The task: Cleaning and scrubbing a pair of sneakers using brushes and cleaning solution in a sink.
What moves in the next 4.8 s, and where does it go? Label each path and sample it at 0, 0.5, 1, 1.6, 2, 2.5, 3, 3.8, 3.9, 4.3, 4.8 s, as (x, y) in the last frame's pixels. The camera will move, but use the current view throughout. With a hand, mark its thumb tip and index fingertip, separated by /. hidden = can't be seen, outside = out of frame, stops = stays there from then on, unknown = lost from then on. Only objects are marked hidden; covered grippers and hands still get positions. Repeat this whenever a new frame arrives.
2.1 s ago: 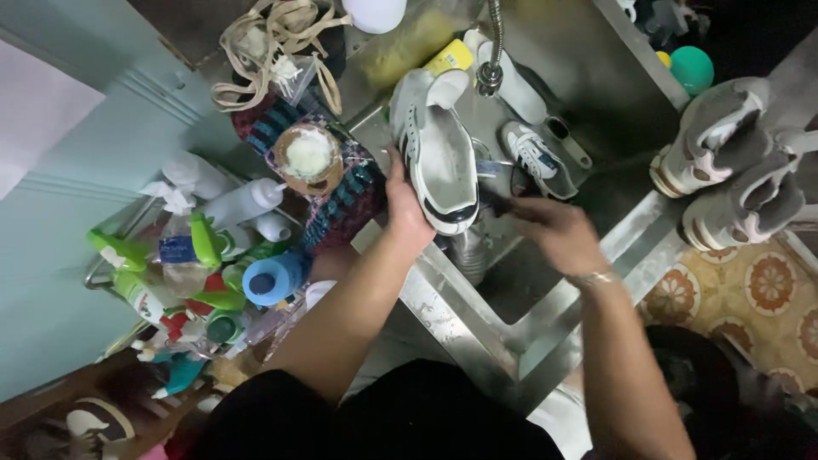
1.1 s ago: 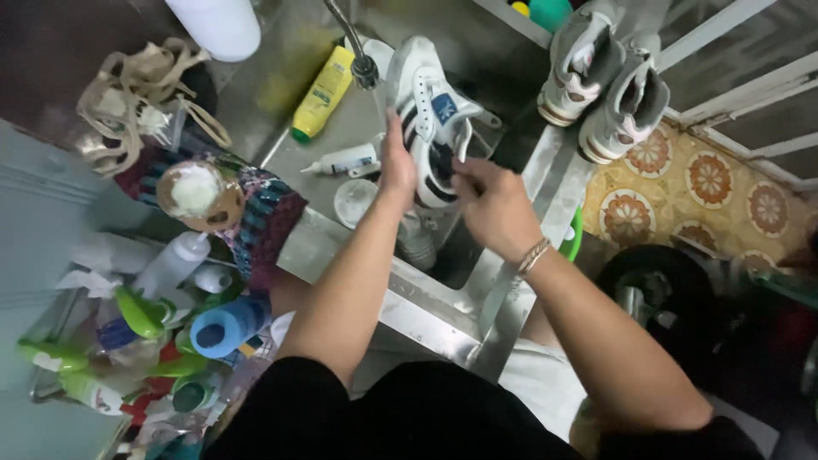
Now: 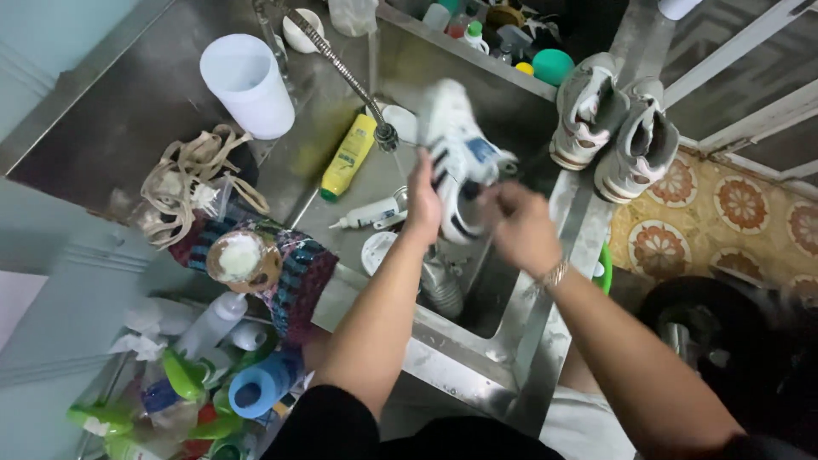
white sneaker with black stripes: (458, 156) (459, 147) (467, 156) (452, 156) (465, 176) (470, 172) (457, 153) (450, 147) (466, 159) (459, 163) (462, 152)
black scrub brush: (476, 193) (475, 196) (477, 206) (473, 200) (488, 202) (508, 204) (471, 198) (466, 193) (472, 193) (496, 194) (497, 189)
right hand: (491, 201)/(493, 198) (498, 203)/(498, 202) (497, 205)/(496, 198) (483, 210)/(484, 200) (491, 200)/(491, 198) (488, 211)/(489, 204) (482, 210)/(482, 200) (484, 198)/(484, 191) (487, 194)/(485, 185) (483, 178)/(485, 176) (481, 187)/(480, 186)

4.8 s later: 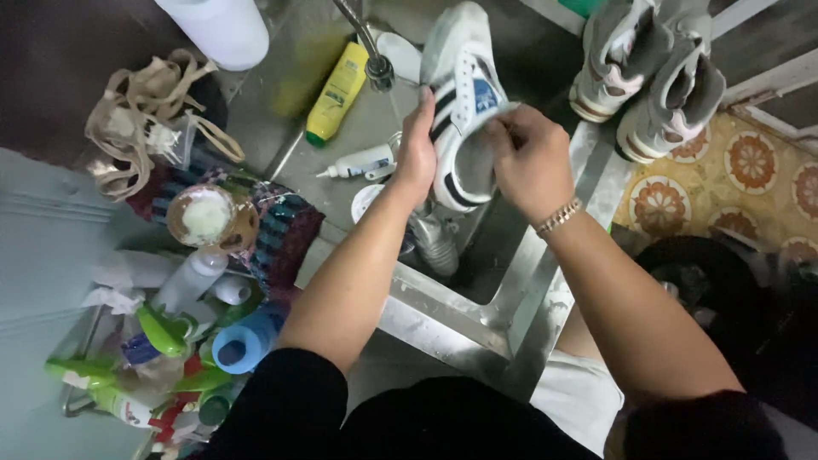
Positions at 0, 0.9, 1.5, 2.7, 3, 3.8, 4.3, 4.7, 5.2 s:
white sneaker with black stripes: (464, 102) (459, 114) (463, 116) (459, 117) (456, 120) (442, 111) (442, 109) (442, 110) (428, 97)
black scrub brush: (504, 151) (505, 140) (511, 153) (502, 148) (500, 146) (464, 146) (457, 149) (463, 145) (521, 152)
left hand: (421, 92)/(458, 97) (411, 93)/(447, 92) (417, 91)/(450, 87) (414, 102)/(448, 96) (414, 105)/(448, 97) (399, 93)/(436, 88) (403, 97)/(438, 89) (400, 93)/(434, 86) (398, 82)/(408, 73)
right hand: (485, 147)/(484, 146) (481, 149)/(479, 140) (485, 157)/(483, 147) (480, 160)/(484, 150) (482, 139)/(480, 133) (474, 153)/(472, 150) (475, 153)/(474, 151) (478, 162)/(474, 159) (527, 208)/(525, 190)

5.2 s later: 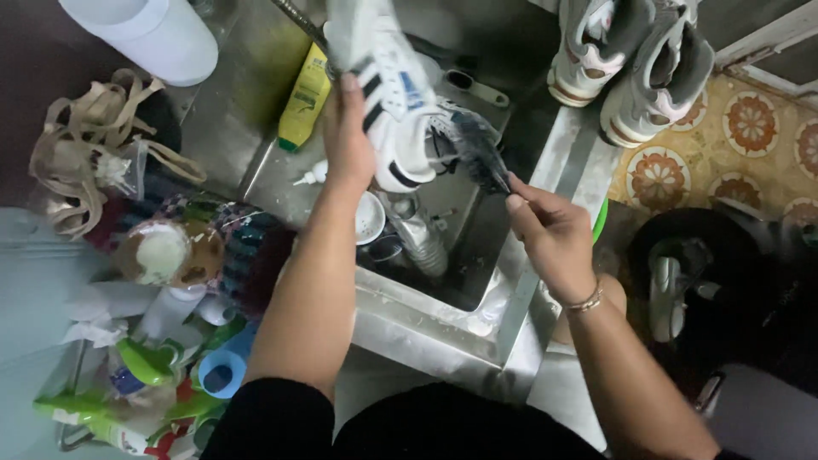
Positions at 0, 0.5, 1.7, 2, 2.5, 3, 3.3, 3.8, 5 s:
white sneaker with black stripes: (386, 92) (413, 90) (449, 76) (449, 86) stops
black scrub brush: (483, 156) hidden hidden (465, 252) stops
silver sneaker with gum sole: (417, 234) (417, 234) (427, 191) (408, 146) (384, 108) (343, 134) (337, 151) (345, 164) (335, 356)
white brush with blue bristles: hidden hidden (397, 237) (397, 237) (397, 237) (397, 237) (397, 237) (456, 123) (130, 283)
left hand: (349, 81)/(364, 66) (369, 76)/(401, 72) (415, 170)/(406, 155) (373, 127)/(380, 119) (338, 104)/(364, 101) (324, 133)/(324, 70) (305, 144)/(325, 81) (316, 154)/(338, 108) (337, 378)/(302, 362)
right hand: (502, 206)/(500, 186) (472, 120)/(458, 137) (436, 110)/(444, 100) (428, 98)/(411, 132) (409, 180)/(396, 99) (402, 148)/(397, 134) (393, 150)/(397, 127) (455, 136)/(468, 115) (167, 272)/(172, 254)

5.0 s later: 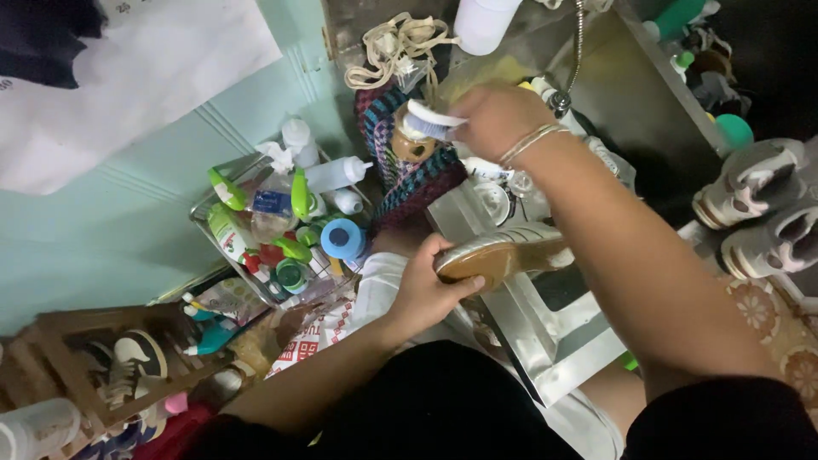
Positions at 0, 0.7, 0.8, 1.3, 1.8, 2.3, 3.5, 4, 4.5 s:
silver sneaker with gum sole: (505, 257) (580, 298) (588, 301) (593, 308) (623, 309) (614, 302) (608, 300) (609, 301) (614, 295)
white brush with blue bristles: (435, 121) (623, 308) (627, 304) (580, 318) (656, 321) (630, 333) (644, 323) (595, 337) (578, 345)
left hand: (481, 279)/(459, 254) (557, 327)/(552, 278) (565, 334)/(565, 285) (563, 342)/(568, 287) (574, 349)/(606, 310) (562, 347)/(600, 311) (548, 343)/(595, 313) (550, 344)/(583, 303) (561, 343)/(583, 295)
right hand: (461, 130)/(462, 125) (643, 342)/(655, 316) (637, 340)/(646, 315) (624, 342)/(625, 335) (657, 354)/(654, 356) (648, 354)/(649, 364) (642, 356)/(645, 360) (630, 361)/(630, 340) (627, 353)/(638, 324)

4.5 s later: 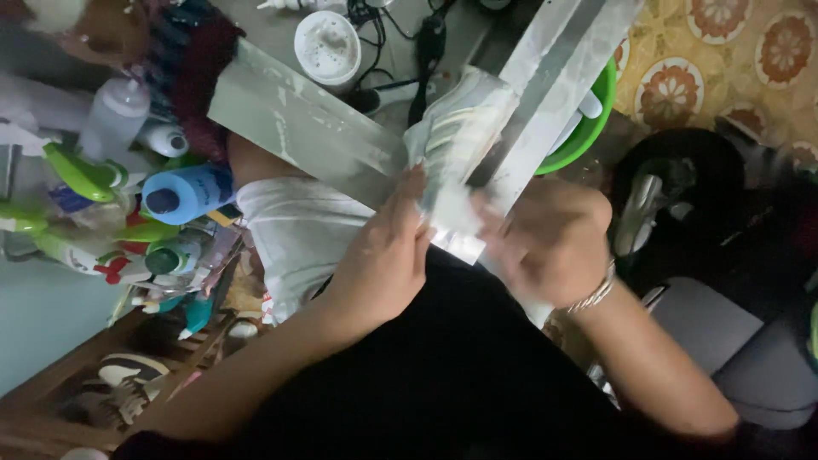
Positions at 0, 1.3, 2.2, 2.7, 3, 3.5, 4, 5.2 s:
silver sneaker with gum sole: (458, 138) (424, 166) (420, 182) (430, 174) (431, 176) (415, 159) (364, 161) (511, 164)
white brush with blue bristles: (455, 212) (460, 159) (416, 208) (502, 129) (511, 147) (562, 126) (539, 143) (559, 173)
left hand: (425, 231)/(418, 164) (435, 244)/(401, 147) (414, 263)/(400, 164) (381, 268)/(405, 211) (365, 271)/(416, 229) (328, 238)/(377, 208) (432, 161)/(452, 126) (511, 194)/(543, 54)
right hand: (496, 205)/(496, 162) (476, 204)/(471, 207) (466, 215)/(459, 183) (505, 186)/(513, 177) (513, 195)/(519, 198) (563, 160)/(567, 133) (544, 174)/(535, 154) (608, 137)/(603, 141)

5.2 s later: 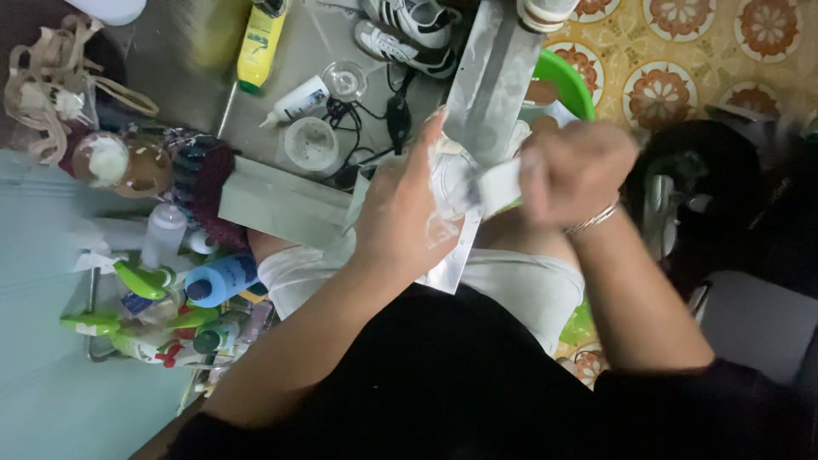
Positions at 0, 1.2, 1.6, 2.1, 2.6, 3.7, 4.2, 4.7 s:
silver sneaker with gum sole: (441, 189) (436, 178) (383, 167) (298, 231) (271, 258) (367, 192) (362, 217) (353, 241)
white brush with blue bristles: (496, 187) (456, 214) (459, 118) (195, 116) (113, 197) (412, 240) (403, 216) (399, 233)
left hand: (456, 213)/(431, 103) (464, 210)/(421, 103) (428, 186)/(359, 88) (322, 276)/(264, 258) (314, 305)/(240, 277) (411, 242)/(357, 182) (380, 283)/(314, 235) (366, 311)/(327, 245)
right hand: (525, 149)/(525, 152) (508, 158)/(514, 159) (475, 100)/(486, 107) (235, 135)/(215, 96) (139, 189)/(154, 173) (440, 253)/(423, 216) (418, 249)/(403, 222) (417, 259)/(405, 234)

